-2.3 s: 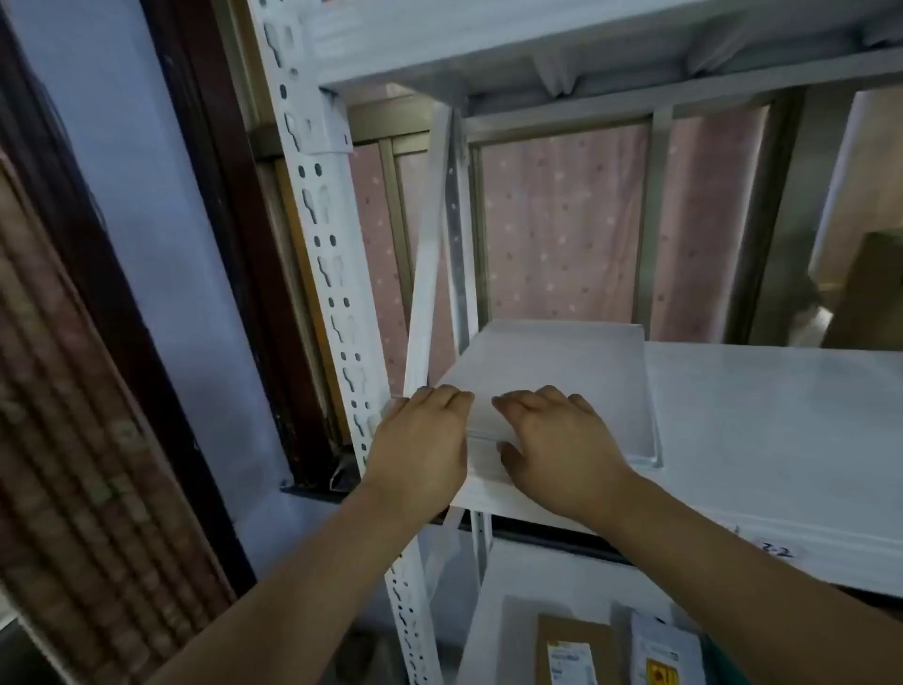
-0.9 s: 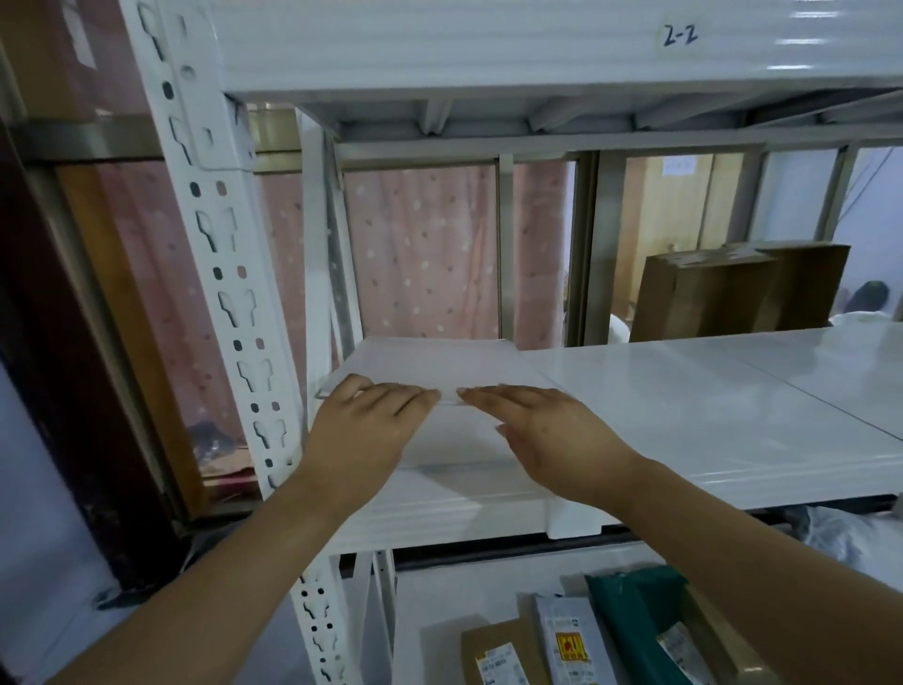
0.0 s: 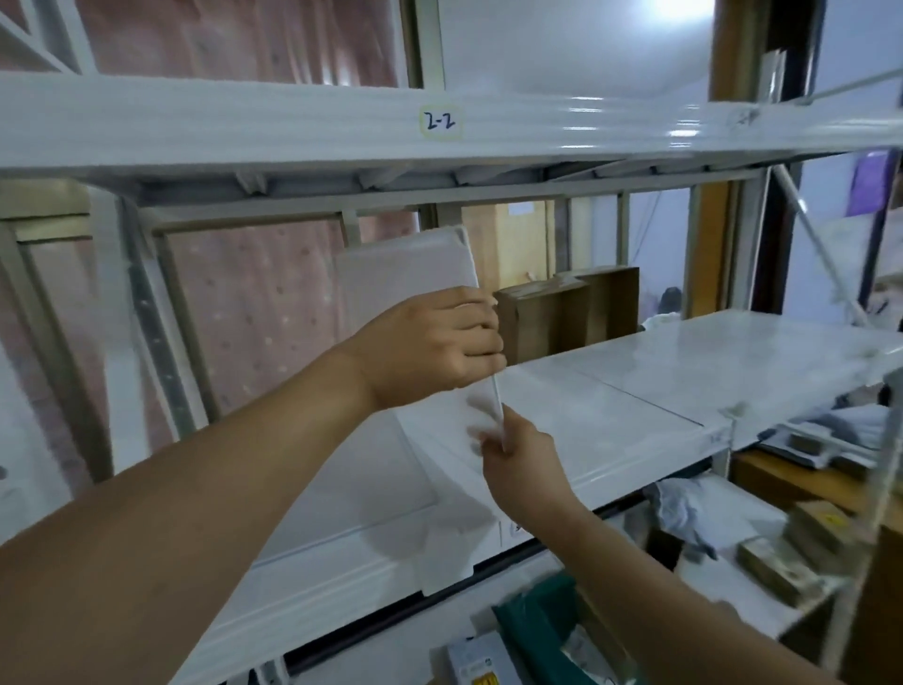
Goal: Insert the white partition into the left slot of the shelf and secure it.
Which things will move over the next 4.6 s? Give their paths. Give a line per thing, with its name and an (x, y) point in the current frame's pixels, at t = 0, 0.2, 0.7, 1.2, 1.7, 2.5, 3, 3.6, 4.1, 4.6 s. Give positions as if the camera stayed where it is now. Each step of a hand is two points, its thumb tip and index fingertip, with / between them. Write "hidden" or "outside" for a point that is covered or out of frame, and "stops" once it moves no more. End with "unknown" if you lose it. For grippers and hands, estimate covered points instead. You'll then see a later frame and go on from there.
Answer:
translucent white partition panel: (420, 346) (468, 363) (640, 313) (808, 290) outside (886, 251) (892, 248) (862, 251) stops
left hand: (482, 330)/(492, 345) (527, 346)/(530, 361) (704, 351)/(689, 372) outside/(885, 355) outside outside outside outside/(901, 255) (898, 255)/(893, 258) (898, 279)/(887, 286)
right hand: (492, 435)/(469, 407) (521, 462)/(496, 414) (689, 472)/(661, 440) (835, 435)/(834, 384) outside (902, 336)/(897, 296) outside/(897, 275) (888, 308)/(866, 283) (890, 315)/(872, 295) (869, 320)/(893, 327)

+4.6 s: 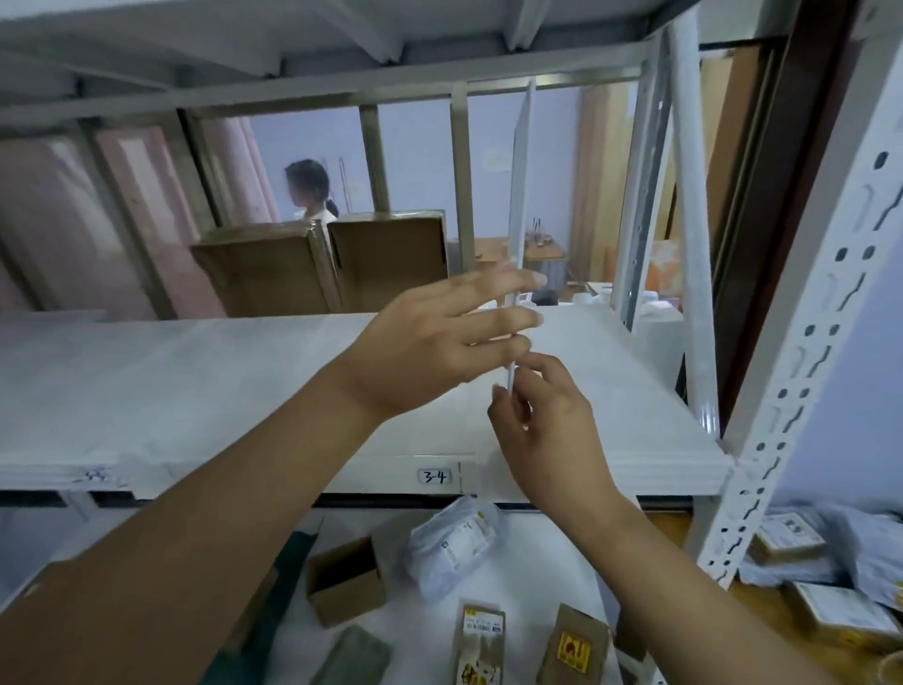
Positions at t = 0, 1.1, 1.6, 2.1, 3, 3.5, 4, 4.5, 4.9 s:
translucent white partition panel: (518, 247) (504, 268) (508, 260) (507, 255) (469, 265) stops
left hand: (514, 323)/(511, 333) (499, 362)/(501, 371) (505, 391)/(509, 403) (497, 359)/(497, 377) (444, 396)/(463, 398) (400, 428)/(412, 424) (92, 518)/(107, 477) outside outside
right hand: (502, 389)/(518, 418) (501, 408)/(493, 421) (512, 469)/(512, 435) (507, 457)/(515, 453) (466, 461)/(477, 442) (434, 466)/(434, 437) (185, 554)/(142, 488) outside outside

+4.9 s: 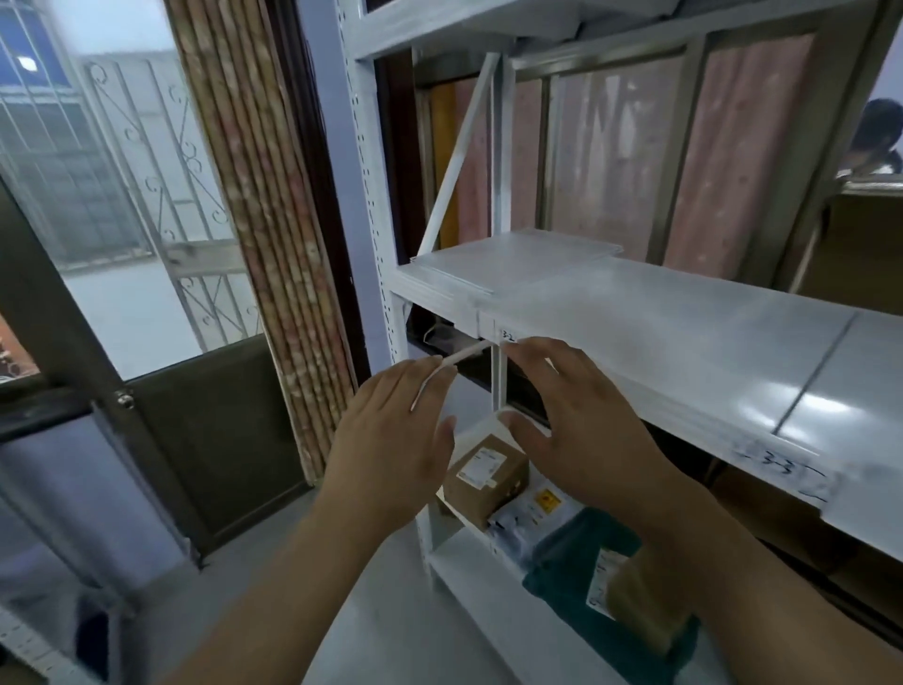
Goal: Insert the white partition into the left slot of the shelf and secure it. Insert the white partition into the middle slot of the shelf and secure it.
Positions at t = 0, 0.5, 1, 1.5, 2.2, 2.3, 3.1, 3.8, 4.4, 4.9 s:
translucent white partition panel: (515, 260) (515, 260) (515, 260) (502, 260) (500, 244) (497, 241) (557, 197) (655, 200) (817, 222) outside
left hand: (445, 411)/(440, 367) (396, 315)/(397, 280) (415, 274)/(422, 253) (448, 273)/(468, 278) (431, 248)/(455, 255) (427, 240)/(453, 246) (490, 196)/(492, 204) (540, 221)/(543, 233) (704, 260)/(707, 279) outside/(900, 248)
right hand: (503, 411)/(511, 346) (437, 301)/(452, 267) (441, 280)/(461, 256) (451, 282)/(466, 280) (465, 262)/(464, 243) (463, 260)/(463, 240) (488, 251)/(468, 255) (526, 283)/(525, 280) (660, 369)/(654, 389) (820, 367)/(806, 402)

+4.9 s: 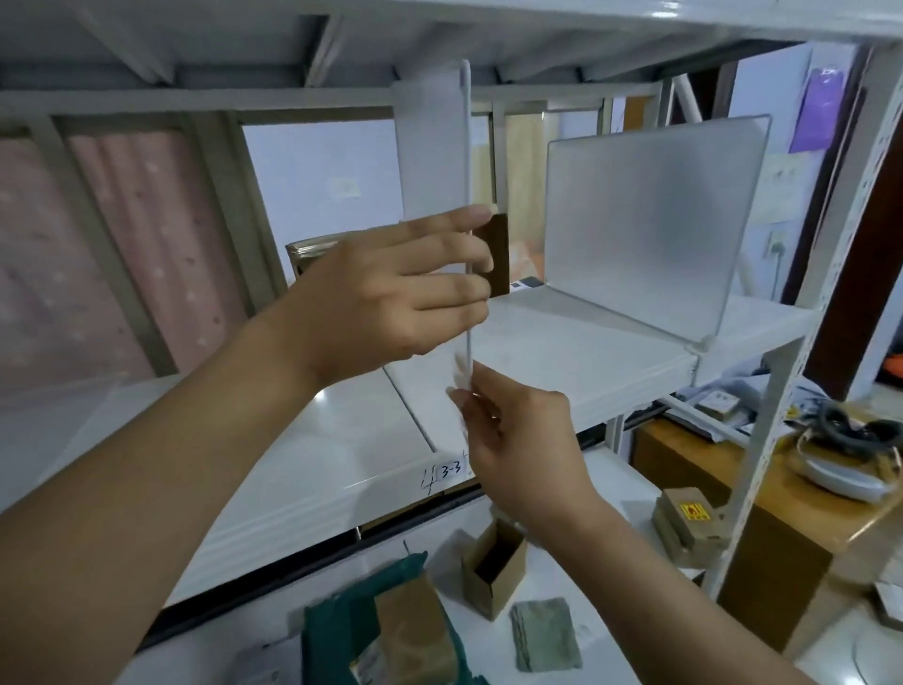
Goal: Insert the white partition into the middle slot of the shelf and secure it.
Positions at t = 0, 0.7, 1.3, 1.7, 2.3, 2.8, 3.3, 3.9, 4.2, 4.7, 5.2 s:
translucent white partition panel: (435, 233) (459, 254) (446, 253) (456, 250) (442, 249) (436, 265) (433, 260) (388, 282) (389, 278) (390, 304) (390, 304)
left hand: (465, 273)/(465, 290) (508, 259)/(503, 273) (512, 251)/(508, 259) (519, 258)/(512, 268) (510, 275)/(501, 294) (499, 334)/(497, 346) (489, 360)/(498, 375) (463, 376)/(463, 384) (451, 381)/(459, 383) (403, 411)/(407, 391) outside
right hand: (461, 388)/(475, 417) (491, 359)/(512, 371) (504, 349)/(505, 364) (495, 351)/(516, 377) (492, 353)/(521, 386) (492, 413)/(520, 411) (503, 434)/(511, 419) (465, 446)/(477, 435) (470, 443)/(479, 432) (454, 459)/(434, 422) (218, 653)/(138, 596)

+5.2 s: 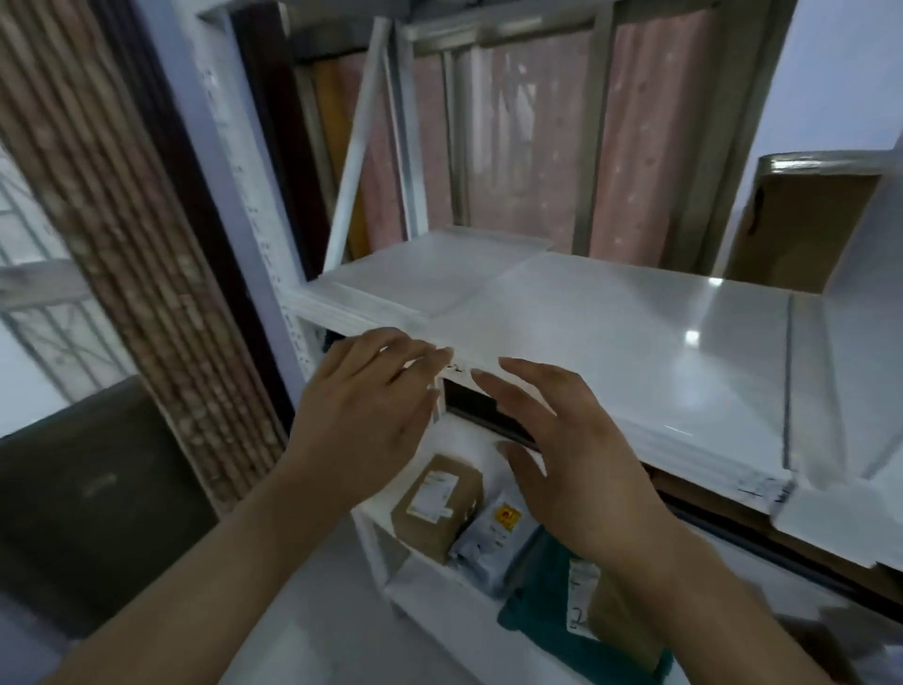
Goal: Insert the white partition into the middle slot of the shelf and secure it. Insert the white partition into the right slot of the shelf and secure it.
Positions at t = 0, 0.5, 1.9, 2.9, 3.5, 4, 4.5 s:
translucent white partition panel: (435, 268) (435, 268) (418, 260) (441, 191) (464, 182) (460, 175) (452, 176)
left hand: (422, 383)/(433, 347) (247, 337)/(255, 319) (357, 279)/(381, 273) (381, 178)/(392, 187) (392, 176)/(405, 191) unknown
right hand: (505, 444)/(490, 374) (351, 363)/(335, 309) (376, 288)/(397, 266) (382, 247)/(404, 228) (391, 261)/(418, 232) (384, 257)/(403, 226) (372, 250)/(400, 260)

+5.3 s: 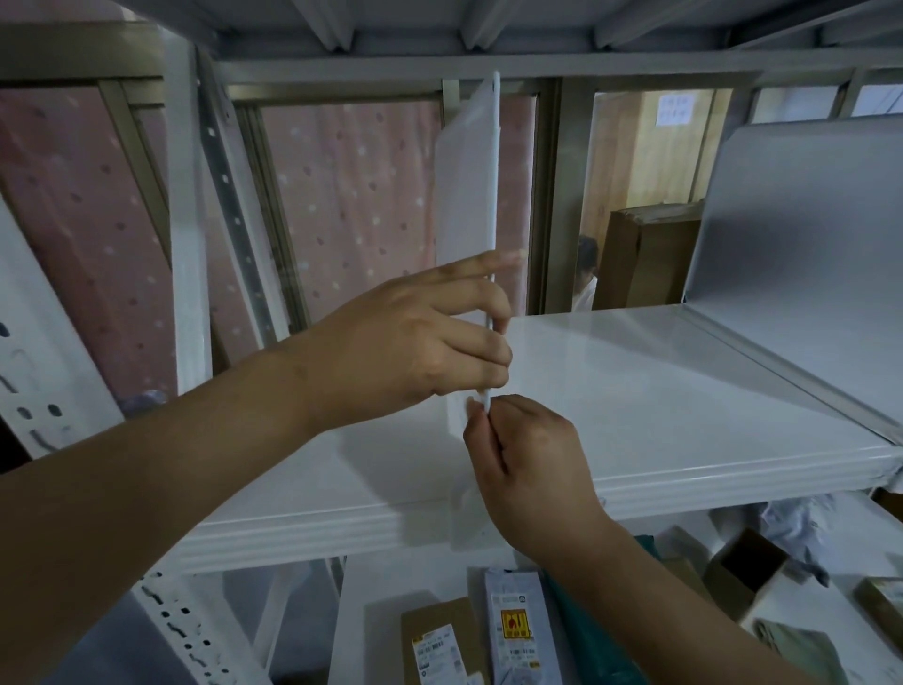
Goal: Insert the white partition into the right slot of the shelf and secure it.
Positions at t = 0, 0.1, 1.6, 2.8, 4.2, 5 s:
translucent white partition panel: (468, 261) (459, 259) (466, 275) (534, 279) (508, 376) hidden
left hand: (490, 343)/(497, 367) (480, 343)/(488, 367) (484, 412)/(489, 422) (540, 409)/(550, 419) (878, 517)/(854, 470) outside
right hand: (479, 403)/(496, 456) (477, 403)/(494, 455) (461, 485)/(489, 452) (521, 478)/(572, 413) outside outside

